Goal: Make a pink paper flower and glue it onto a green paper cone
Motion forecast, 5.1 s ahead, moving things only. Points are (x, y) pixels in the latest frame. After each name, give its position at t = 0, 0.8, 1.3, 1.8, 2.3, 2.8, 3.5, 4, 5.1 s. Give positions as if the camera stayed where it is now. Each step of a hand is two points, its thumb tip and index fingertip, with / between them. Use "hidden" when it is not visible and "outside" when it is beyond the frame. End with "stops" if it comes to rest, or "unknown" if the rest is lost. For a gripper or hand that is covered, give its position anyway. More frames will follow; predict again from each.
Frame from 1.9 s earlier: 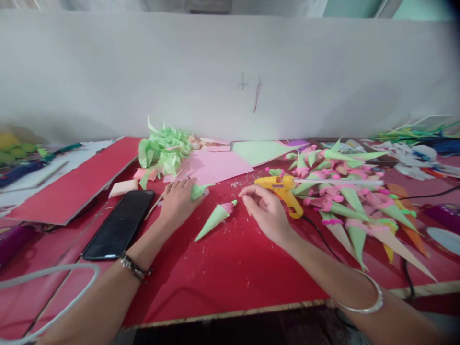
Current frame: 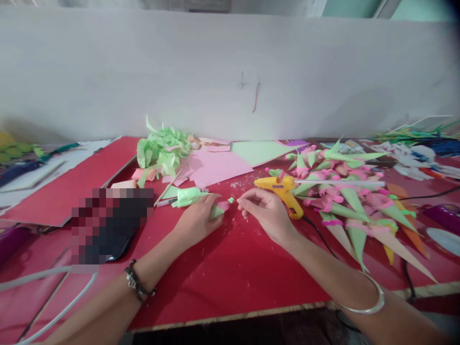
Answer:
green paper cone with pink top: (216, 211) (213, 203) (223, 206) (228, 210) (229, 209) (230, 209) (224, 202) (224, 203) (230, 215)
left hand: (222, 215)/(224, 199) (214, 193)/(219, 194) (226, 203)/(229, 191) (233, 214)/(234, 197) (236, 215)/(233, 195) (236, 217)/(235, 194) (230, 205)/(227, 190) (231, 206)/(225, 194) (232, 218)/(227, 207)
right hand: (239, 200)/(241, 204) (239, 199)/(237, 198) (240, 199)/(237, 197) (238, 203)/(236, 202) (240, 200)/(238, 198) (236, 202)/(235, 191) (235, 204)/(234, 199) (241, 202)/(242, 205) (247, 200)/(240, 199)

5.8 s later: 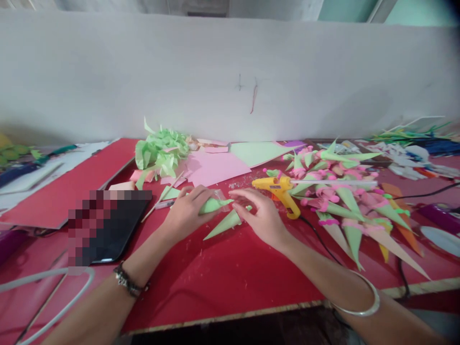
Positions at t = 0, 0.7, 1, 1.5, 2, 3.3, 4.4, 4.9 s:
green paper cone with pink top: (229, 221) (229, 221) (230, 220) (220, 208) (216, 203) (226, 213) (227, 219) (223, 219)
plastic bag of green clay: (210, 204) (196, 195) (190, 197) stops
left hand: (218, 209)/(216, 196) (200, 197)/(198, 183) (236, 226)/(235, 206) (227, 212)/(223, 199) (221, 200)/(220, 201) (234, 220)/(236, 212) (235, 225)/(239, 215) (228, 229)/(225, 206)
right hand: (236, 204)/(230, 196) (245, 193)/(240, 192) (238, 198)/(240, 202) (241, 195)/(234, 190) (237, 199)/(238, 199) (237, 201)/(232, 195) (230, 210)/(231, 200) (237, 200)/(236, 197)

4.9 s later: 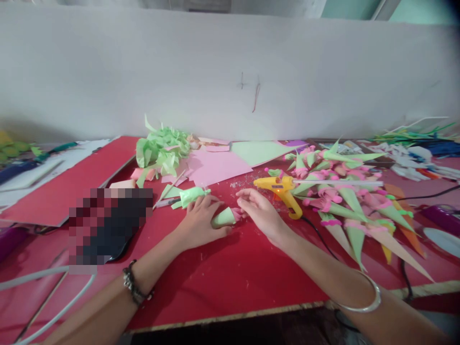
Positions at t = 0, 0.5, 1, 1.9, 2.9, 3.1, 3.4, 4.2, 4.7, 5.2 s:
green paper cone with pink top: (224, 218) (219, 216) (219, 216) (219, 216) (217, 209) (215, 207) (217, 207) (215, 210) (217, 208) (226, 214)
plastic bag of green clay: (192, 196) (200, 194) (218, 209) (206, 197) (190, 194) stops
left hand: (230, 228)/(227, 205) (204, 199)/(201, 184) (227, 217)/(224, 190) (216, 203)/(210, 183) (223, 213)/(221, 198) (224, 207)/(217, 193) (227, 211)/(218, 197) (224, 211)/(222, 200) (227, 209)/(222, 191) (237, 218)/(233, 201)
right hand: (239, 199)/(238, 196) (240, 201)/(236, 200) (235, 208)/(230, 199) (245, 194)/(240, 192) (243, 194)/(236, 188) (241, 197)/(236, 200) (242, 196)/(237, 196) (241, 197)/(236, 191) (238, 201)/(234, 197) (233, 210)/(229, 204)

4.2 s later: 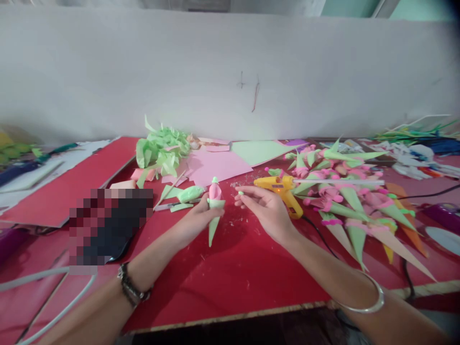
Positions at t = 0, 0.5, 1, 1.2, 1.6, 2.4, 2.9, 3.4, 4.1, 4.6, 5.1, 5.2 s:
green paper cone with pink top: (215, 210) (217, 208) (226, 214) (230, 209) (230, 209) (230, 212) (227, 218) (215, 234) stops
plastic bag of green clay: (190, 194) (190, 194) (190, 194) (190, 194) (190, 194) (190, 194) (190, 194) (193, 193) (217, 208) (220, 212) (218, 206) (206, 198)
left hand: (224, 211)/(222, 200) (227, 209)/(222, 191) (237, 218)/(233, 201) (238, 212)/(233, 200) (238, 212)/(235, 204) (237, 217)/(236, 200) (233, 216)/(225, 214) (201, 197)/(196, 187) (228, 219)/(227, 195) (232, 222)/(230, 201) (228, 213)/(224, 194) (215, 203)/(210, 186)
right hand: (241, 196)/(236, 191) (238, 201)/(234, 196) (233, 210)/(229, 204) (238, 203)/(235, 200) (236, 206)/(232, 204) (233, 206)/(232, 194) (246, 191)/(242, 192) (242, 198)/(241, 198) (236, 207)/(229, 205) (229, 216)/(226, 211) (236, 204)/(236, 208) (245, 194)/(244, 200)

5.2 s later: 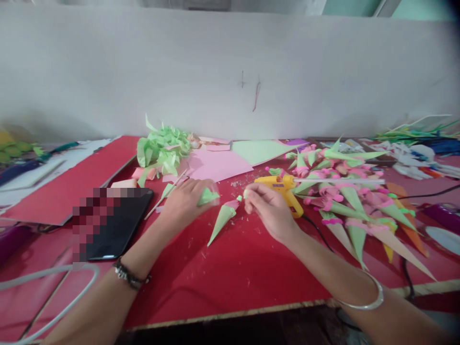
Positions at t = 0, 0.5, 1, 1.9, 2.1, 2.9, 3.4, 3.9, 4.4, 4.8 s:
green paper cone with pink top: (224, 218) (229, 214) (217, 206) (225, 211) (227, 211) (229, 214) (230, 215) (230, 217) stops
plastic bag of green clay: (207, 196) (186, 191) stops
left hand: (216, 202)/(211, 184) (237, 221)/(234, 206) (224, 204)/(218, 194) (225, 201)/(224, 193) (226, 203)/(225, 194) (231, 207)/(229, 196) (231, 210)/(230, 196) (233, 211)/(232, 200) (234, 212)/(233, 201) (234, 215)/(234, 202)
right hand: (246, 192)/(245, 198) (239, 199)/(236, 198) (244, 194)/(237, 198) (246, 192)/(245, 204) (244, 195)/(239, 191) (239, 199)/(240, 197) (239, 198)/(240, 200) (235, 206)/(231, 204) (233, 205)/(231, 199) (231, 206)/(230, 199)

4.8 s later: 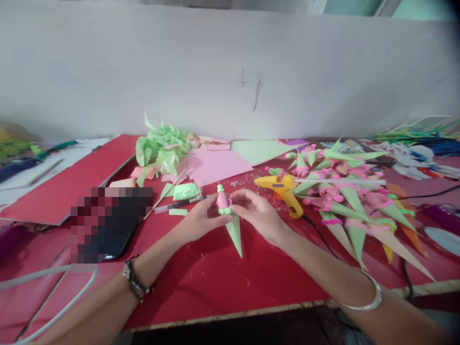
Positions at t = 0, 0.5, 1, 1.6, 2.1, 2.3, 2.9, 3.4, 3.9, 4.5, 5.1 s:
green paper cone with pink top: (230, 219) (228, 223) (221, 222) (193, 218) stops
plastic bag of green clay: (185, 191) (185, 191) (185, 191) (191, 190) (194, 190) (207, 196) (219, 208) (221, 211) (210, 204) (217, 208) (180, 184)
left hand: (233, 216)/(233, 202) (231, 217)/(229, 208) (229, 217)/(219, 193) (197, 196)/(195, 180) (201, 194)/(196, 172) (219, 206)/(212, 182) (232, 217)/(226, 197) (230, 218)/(227, 201) (218, 209)/(216, 196) (222, 215)/(223, 200) (187, 186)/(178, 173)
right hand: (231, 207)/(230, 199) (237, 198)/(233, 196) (238, 200)/(233, 197) (237, 203)/(233, 201) (237, 205)/(231, 202) (235, 207)/(225, 199) (227, 216)/(223, 210) (230, 213)/(226, 218) (242, 194)/(238, 202) (227, 216)/(223, 217) (229, 212)/(227, 212)

